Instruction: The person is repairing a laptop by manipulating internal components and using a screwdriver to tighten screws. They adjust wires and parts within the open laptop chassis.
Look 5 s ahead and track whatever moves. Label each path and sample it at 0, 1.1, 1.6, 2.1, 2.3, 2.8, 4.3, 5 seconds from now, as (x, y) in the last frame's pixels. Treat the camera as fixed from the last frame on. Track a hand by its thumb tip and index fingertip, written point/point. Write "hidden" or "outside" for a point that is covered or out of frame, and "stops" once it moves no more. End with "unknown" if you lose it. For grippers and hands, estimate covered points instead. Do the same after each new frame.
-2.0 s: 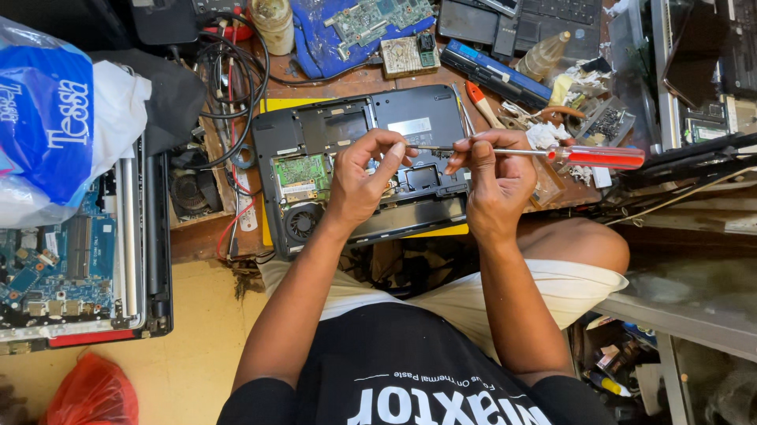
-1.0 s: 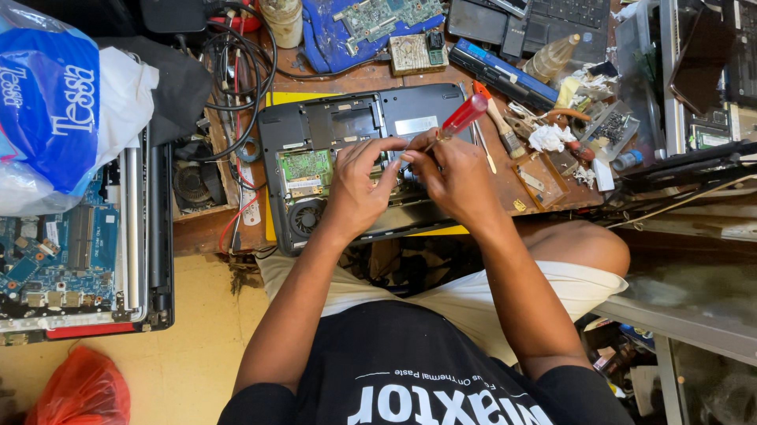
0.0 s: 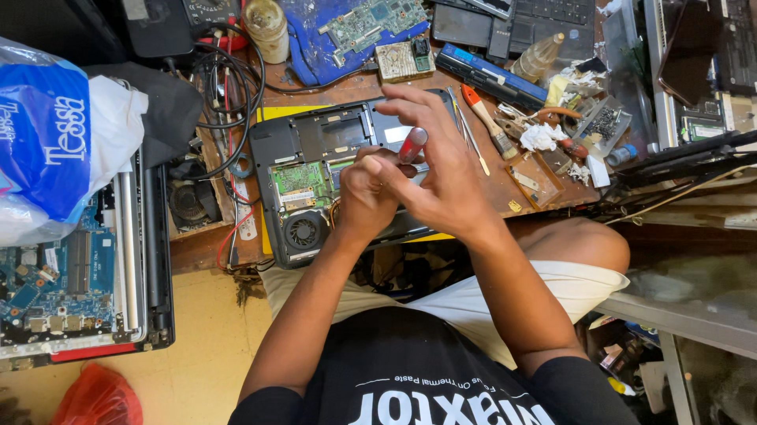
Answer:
red-handled screwdriver: (409, 149) (414, 133) (425, 139) (421, 135) (448, 138) (490, 162) (499, 172) (415, 179)
left hand: (407, 161)/(405, 172) (402, 150)/(416, 159) (401, 161)/(402, 172) (390, 163)/(403, 172) (404, 181)/(402, 153) (398, 189)/(394, 179) (361, 187)/(360, 190) (352, 203)/(357, 190)
right hand: (371, 158)/(380, 103) (407, 149)/(400, 98) (390, 139)/(434, 124) (393, 140)/(430, 130) (435, 133)/(460, 113) (440, 171)/(440, 168) (446, 173)/(448, 176) (385, 194)/(385, 193)

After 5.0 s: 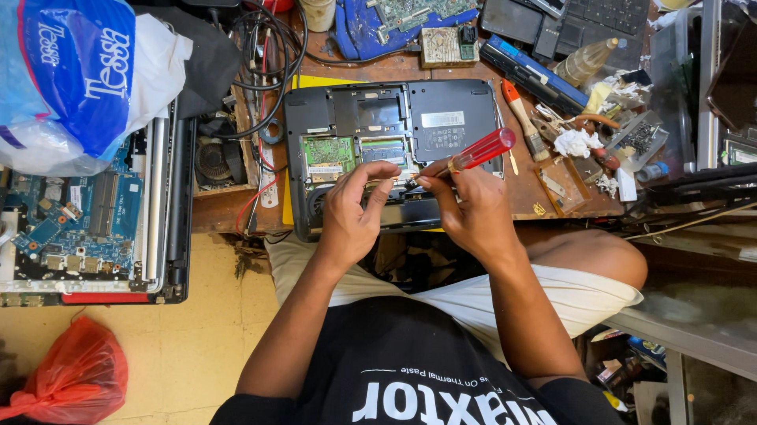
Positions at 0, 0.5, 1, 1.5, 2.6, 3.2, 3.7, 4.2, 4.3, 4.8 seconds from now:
red-handled screwdriver: (458, 164) (422, 173) (434, 174) (432, 170) (420, 169) (427, 172) (424, 166) (497, 160) (499, 164) (496, 149)
left hand: (389, 181)/(395, 168) (408, 183)/(408, 183) (424, 185)/(419, 167) (425, 185)/(423, 161) (402, 172)/(420, 189) (413, 181)/(417, 189) (407, 178)/(416, 195) (395, 197)/(401, 173) (403, 201)/(405, 184) (405, 202)/(407, 193)
right hand: (424, 175)/(425, 175) (401, 183)/(416, 178) (407, 185)/(446, 176) (409, 177)/(445, 171) (414, 171)/(429, 165) (408, 174)/(442, 171) (407, 170)/(441, 167) (438, 179)/(438, 168) (445, 179)/(443, 173) (446, 170)/(444, 164)

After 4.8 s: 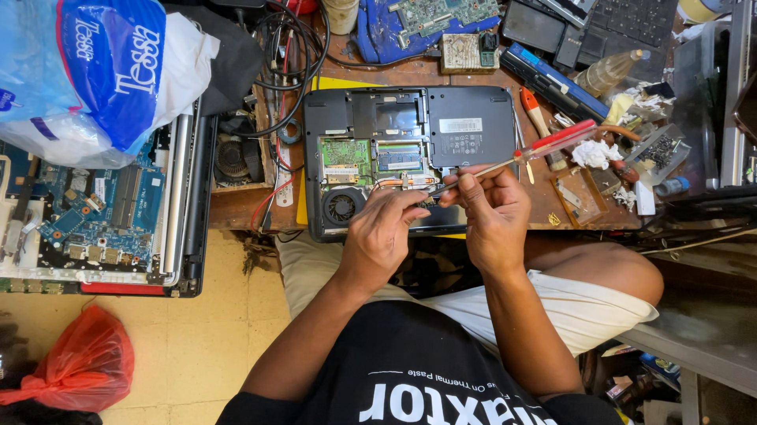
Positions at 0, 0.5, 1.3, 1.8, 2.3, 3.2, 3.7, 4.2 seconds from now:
red-handled screwdriver: (518, 157) (505, 158) (505, 165) (509, 175) (515, 185) (504, 184) (415, 185) (404, 194)
left hand: (424, 207)/(427, 197) (422, 206)/(419, 208) (414, 203)/(414, 207) (388, 190)/(394, 190) (395, 186)/(399, 186) (367, 188)/(382, 174) (375, 205)/(371, 181) (375, 204)/(393, 198)
right hand: (466, 176)/(464, 170) (460, 175)/(460, 172) (453, 182)/(452, 176) (456, 182)/(457, 180) (463, 185)/(463, 184) (447, 187)/(449, 189) (393, 197)/(396, 194) (383, 215)/(369, 152)

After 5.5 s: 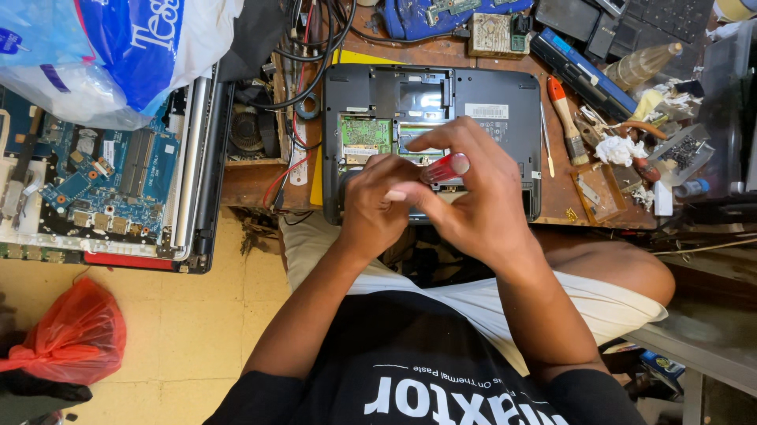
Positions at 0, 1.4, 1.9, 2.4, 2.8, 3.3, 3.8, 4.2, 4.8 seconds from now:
red-handled screwdriver: (435, 172) (507, 168) (499, 150) (483, 173) (473, 187) (434, 153) (364, 111) (325, 116) (306, 125)
left hand: (414, 176)/(419, 186) (393, 223)/(395, 198) (380, 196)/(391, 189) (324, 158)/(337, 168) (330, 165)/(341, 170) (272, 182)/(276, 163) (292, 173)/(290, 154) (313, 144)/(323, 148) (301, 155)/(333, 139)
right hand: (390, 189)/(417, 152) (443, 198)/(441, 183) (438, 174)/(443, 169) (411, 175)/(420, 174) (400, 179)/(411, 179) (368, 161)/(372, 163) (336, 134)/(334, 136) (295, 154)/(306, 128) (261, 152)/(252, 74)

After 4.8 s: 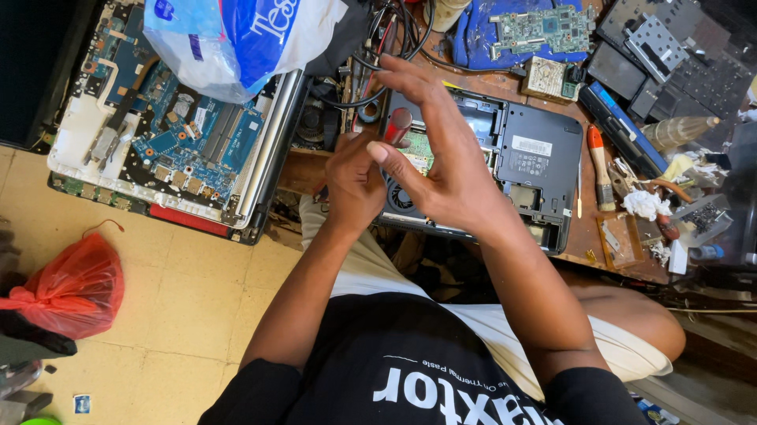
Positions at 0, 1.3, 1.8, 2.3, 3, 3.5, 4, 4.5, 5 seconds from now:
red-handled screwdriver: (395, 130) (387, 134) (378, 130) (377, 131) (389, 126) (368, 136) (363, 134) (403, 116) (536, 111)
left hand: (371, 155)/(404, 147) (392, 151)/(391, 153) (372, 153)/(371, 163) (375, 155)/(370, 172) (386, 141)/(380, 140) (373, 146)/(364, 145) (363, 159)/(360, 163) (384, 157)/(385, 143) (440, 159)/(435, 125)
right hand: (374, 146)/(379, 80) (383, 141)/(411, 125) (385, 135)/(401, 111) (394, 132)/(398, 108) (377, 119)/(425, 121) (392, 144)/(397, 127) (385, 139)/(394, 126) (382, 130)/(411, 112) (477, 130)/(472, 125)

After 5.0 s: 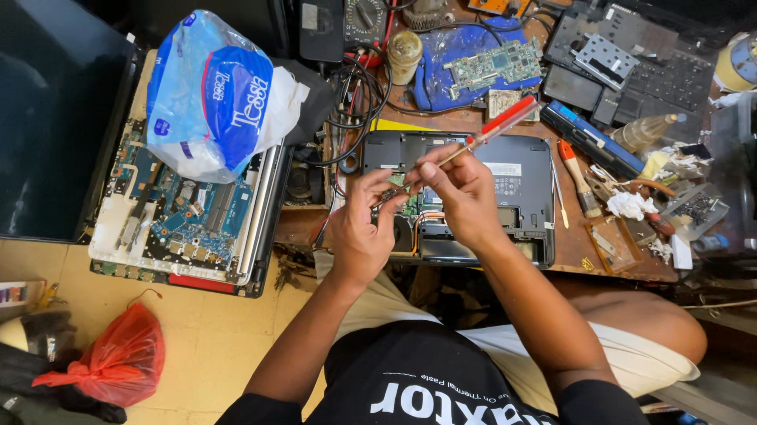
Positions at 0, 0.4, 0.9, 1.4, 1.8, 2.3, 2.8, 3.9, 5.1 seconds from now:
red-handled screwdriver: (471, 144) (487, 154) (484, 163) (507, 167) (495, 171) (471, 161) (404, 125) (359, 116) (410, 113)
left hand: (399, 197)/(386, 170) (404, 195)/(400, 178) (392, 189)/(396, 184) (381, 187)/(379, 182) (378, 192)/(376, 190) (367, 191)/(362, 183) (336, 187)/(335, 172) (357, 141)/(364, 143) (362, 167)/(367, 140)
right hand: (424, 168)/(420, 164) (448, 165)/(443, 164) (438, 174)/(435, 173) (459, 170)/(455, 169) (446, 173)/(445, 174) (417, 167)/(418, 165) (375, 140)/(379, 142) (328, 130)/(359, 112) (397, 109)/(418, 93)

